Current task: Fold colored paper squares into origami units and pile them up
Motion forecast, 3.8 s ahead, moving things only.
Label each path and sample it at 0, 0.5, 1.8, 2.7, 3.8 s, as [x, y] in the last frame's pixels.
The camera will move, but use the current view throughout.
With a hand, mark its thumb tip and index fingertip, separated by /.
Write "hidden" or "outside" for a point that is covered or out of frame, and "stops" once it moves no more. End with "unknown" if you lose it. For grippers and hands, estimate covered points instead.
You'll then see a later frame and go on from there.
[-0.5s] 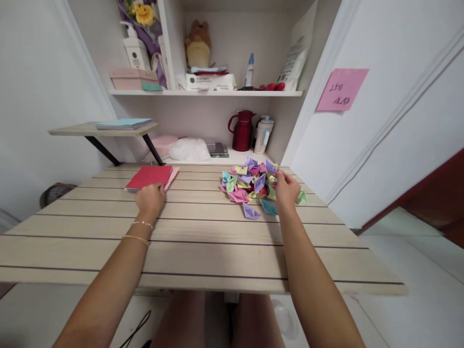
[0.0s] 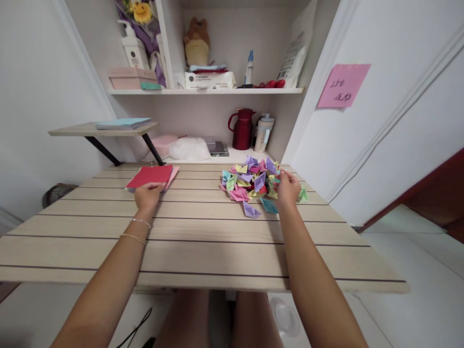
red paper square: [151, 175] hidden [213, 184] [201, 187] [208, 183]
right hand: [282, 173]/[281, 171] [277, 171]/[291, 162] [220, 191]/[230, 174] [213, 197]/[211, 194] [218, 196]/[227, 175]

